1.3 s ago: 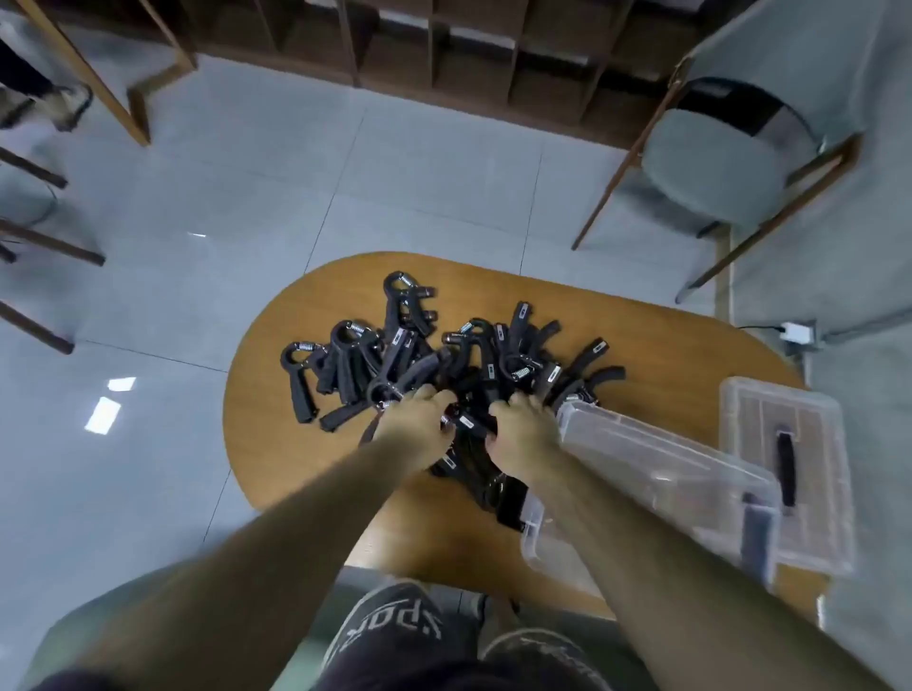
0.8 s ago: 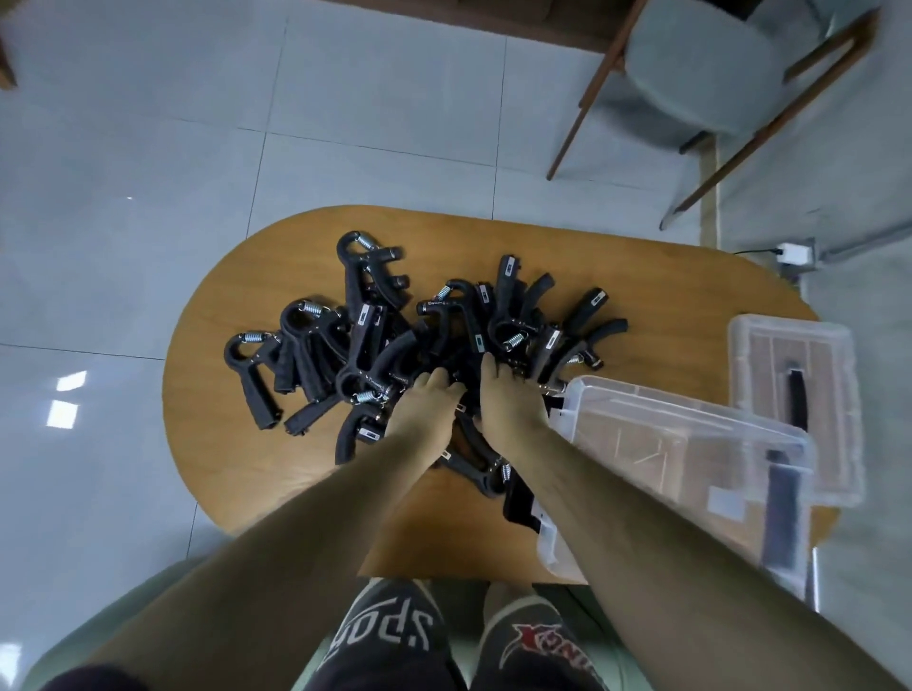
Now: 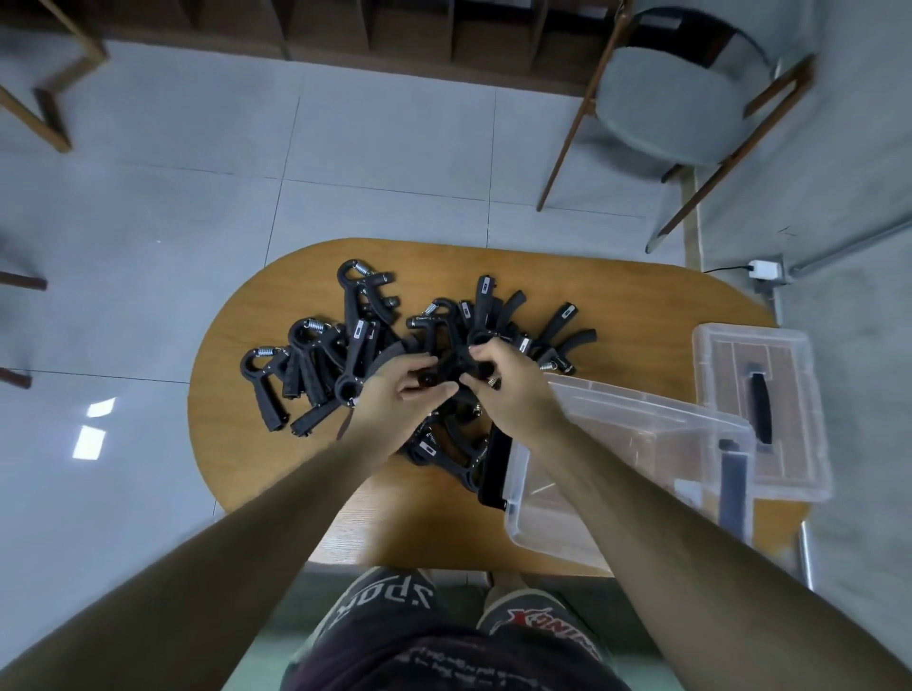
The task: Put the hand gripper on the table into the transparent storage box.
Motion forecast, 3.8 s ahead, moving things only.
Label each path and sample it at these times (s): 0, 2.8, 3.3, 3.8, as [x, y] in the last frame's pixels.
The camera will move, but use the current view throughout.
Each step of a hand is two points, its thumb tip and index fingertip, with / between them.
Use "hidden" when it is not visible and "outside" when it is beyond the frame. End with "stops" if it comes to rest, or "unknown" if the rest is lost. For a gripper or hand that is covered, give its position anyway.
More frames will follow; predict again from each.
black hand gripper: [453, 370] [552, 441] stops
left hand: [448, 378]/[439, 361] [431, 423]/[424, 383] unknown

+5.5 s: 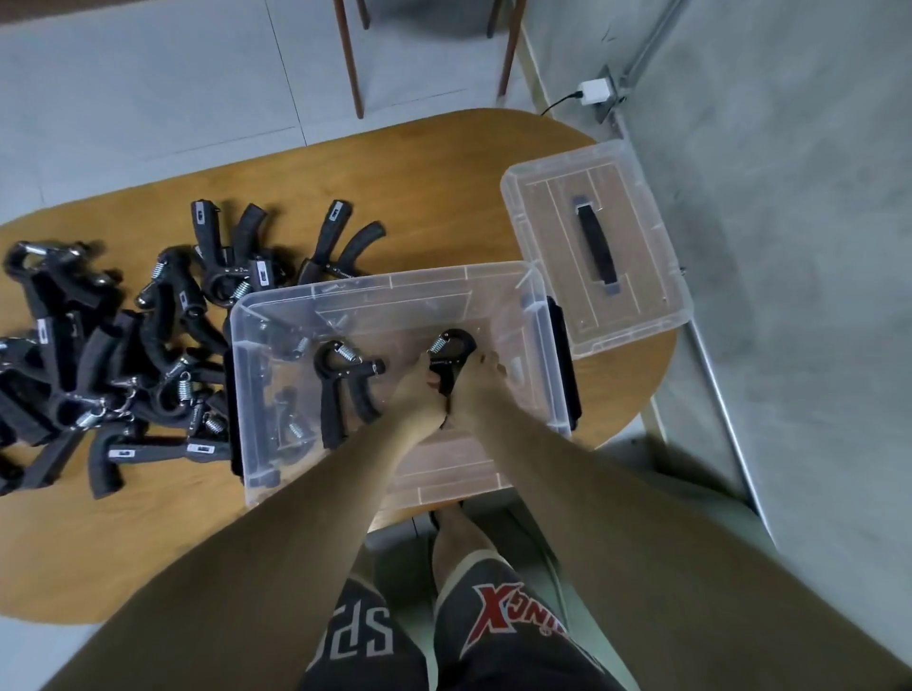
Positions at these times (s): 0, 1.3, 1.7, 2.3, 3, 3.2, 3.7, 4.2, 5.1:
black hand gripper: [450, 365] [470, 354] stops
black hand gripper: hidden hidden [109, 390] [62, 380] [178, 383] [277, 383] [337, 383] [336, 379] [276, 413]
black hand gripper: [68, 368] [68, 368] [68, 368] [45, 342] [93, 362] stops
left hand: [443, 377]/[434, 372] [148, 417]/[117, 368] [96, 402]/[53, 356] [66, 425]/outside [154, 390]/[90, 299] [253, 376]/[231, 346] [337, 428]/[338, 400] [353, 443]/[345, 391] [166, 360]/[152, 326]
right hand: [446, 407]/[480, 352] [148, 401]/[133, 326] [128, 390]/[94, 332] [111, 362]/[85, 349] [239, 381]/[253, 372] [316, 399]/[354, 312] [358, 402]/[357, 352] [341, 390]/[343, 402] [150, 327]/[164, 303]

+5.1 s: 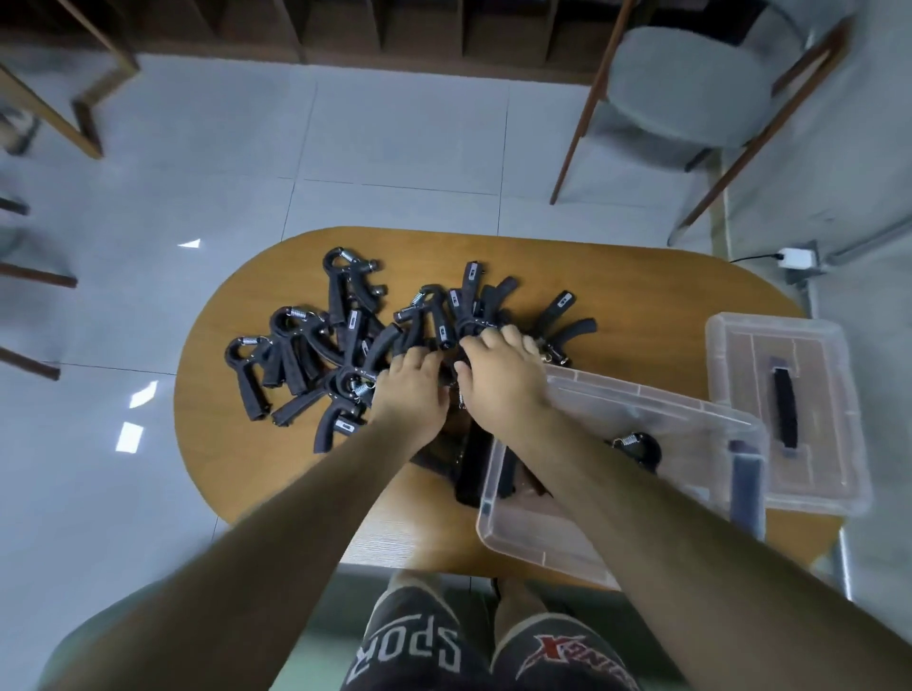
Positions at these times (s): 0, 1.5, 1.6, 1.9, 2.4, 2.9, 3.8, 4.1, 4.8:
black hand gripper: [429, 316] [489, 323] [534, 335] [623, 427] [553, 449] [534, 440] stops
left hand: [443, 383]/[436, 351] [483, 367]/[491, 354] [522, 392]/[533, 374] [631, 501]/[627, 476] [547, 484]/[542, 462] [536, 492]/[527, 470] [426, 394]/[414, 371] [409, 408]/[400, 372] [363, 401]/[354, 366]
right hand: [460, 362]/[466, 344] [521, 363]/[537, 335] [539, 364]/[566, 328] [614, 421]/[629, 405] [556, 436]/[563, 421] [542, 432]/[550, 417] [443, 378]/[446, 368] [425, 390]/[423, 374] [400, 352]/[393, 344]

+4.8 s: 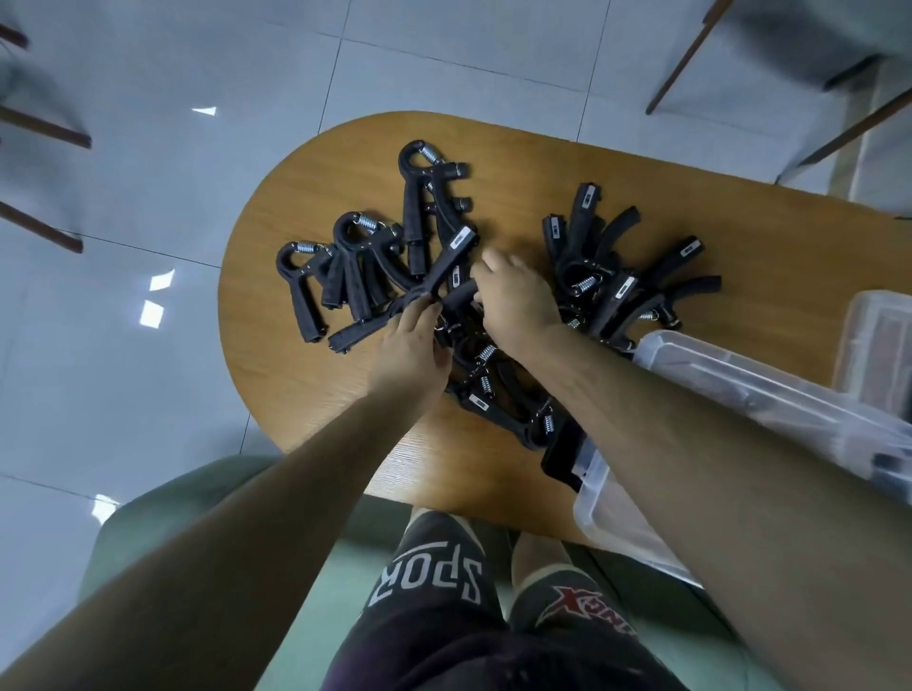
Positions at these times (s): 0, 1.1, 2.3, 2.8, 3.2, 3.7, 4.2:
black hand gripper: [450, 282] [794, 494] [733, 445] [709, 445] [716, 445] [731, 449] [759, 491]
left hand: [444, 345]/[435, 301] [826, 513]/[814, 487] [721, 460]/[741, 428] [720, 492]/[698, 427] [707, 483]/[706, 403] [721, 483]/[703, 426] [753, 398]/[765, 357]
right hand: [493, 292]/[485, 281] [825, 540]/[793, 548] [760, 441]/[757, 422] [720, 485]/[733, 417] [745, 464]/[753, 425] [771, 466]/[774, 424] [825, 412]/[826, 369]

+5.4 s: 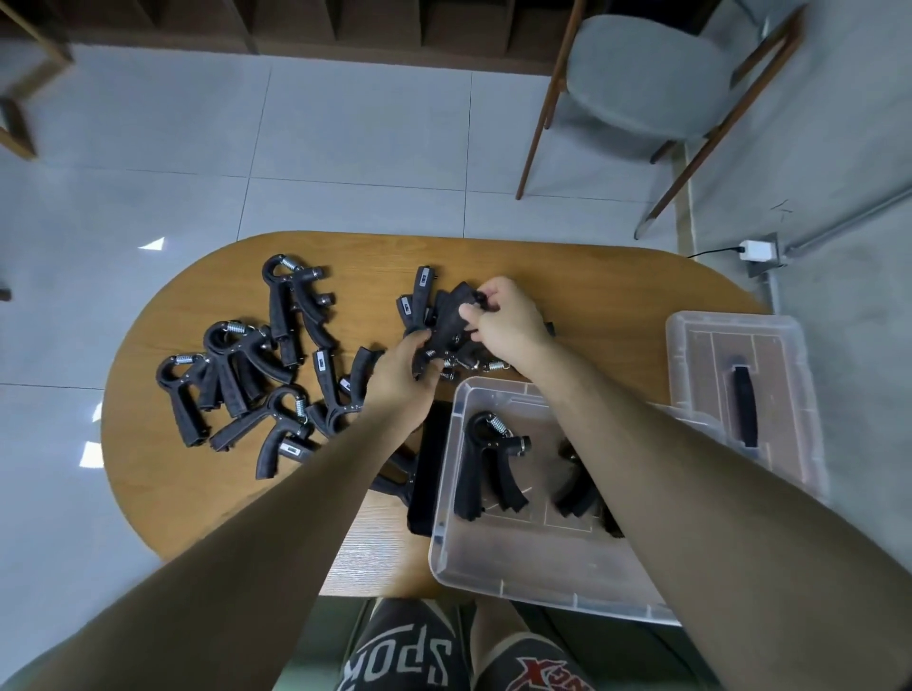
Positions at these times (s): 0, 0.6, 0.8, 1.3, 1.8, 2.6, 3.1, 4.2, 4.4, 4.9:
black hand gripper: [453, 325] [546, 395] [546, 454] [604, 466] [593, 462] [589, 462] [585, 463] [573, 500] stops
black hand gripper: [423, 295] [423, 295] [423, 295] [423, 295] [423, 295] [423, 295] [423, 295] [436, 304] [436, 306] [450, 291]
left hand: [440, 357]/[426, 326] [505, 357]/[523, 341] [525, 419]/[542, 408] [575, 476]/[577, 460] [571, 466]/[573, 448] [572, 495]/[583, 514] [604, 513]/[588, 514] [424, 339]/[412, 312] [419, 330]/[409, 290] [433, 297]/[433, 283]
right hand: [463, 307]/[473, 298] [583, 422]/[590, 380] [559, 515]/[583, 437] [592, 504]/[640, 491] [601, 502]/[631, 449] [602, 490]/[604, 444] [603, 472]/[601, 448] [449, 338]/[447, 334] [450, 323]/[450, 317] [484, 260]/[472, 278]

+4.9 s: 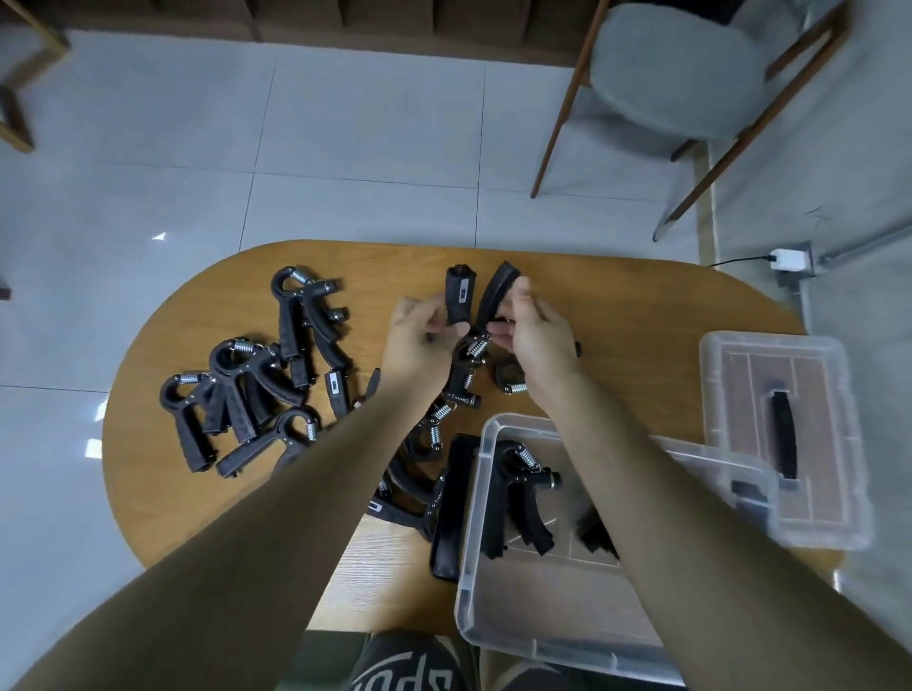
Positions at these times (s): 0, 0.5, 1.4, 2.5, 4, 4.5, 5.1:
black hand gripper: [476, 313] [595, 489] [527, 489] [529, 502] stops
black hand gripper: hidden [463, 382] [463, 382] [473, 358] [633, 411] [696, 555] [678, 553]
left hand: [460, 323]/[460, 308] [575, 545]/[575, 503] [516, 554]/[501, 511] [467, 366]/[453, 344] [582, 449]/[561, 397] [675, 565]/[658, 524] [687, 608]/[686, 549]
right hand: [518, 284]/[500, 300] [620, 557]/[648, 442] [531, 526]/[543, 457] [491, 358]/[491, 328] [629, 450]/[659, 379] [696, 526]/[694, 509] [655, 543]/[649, 530]

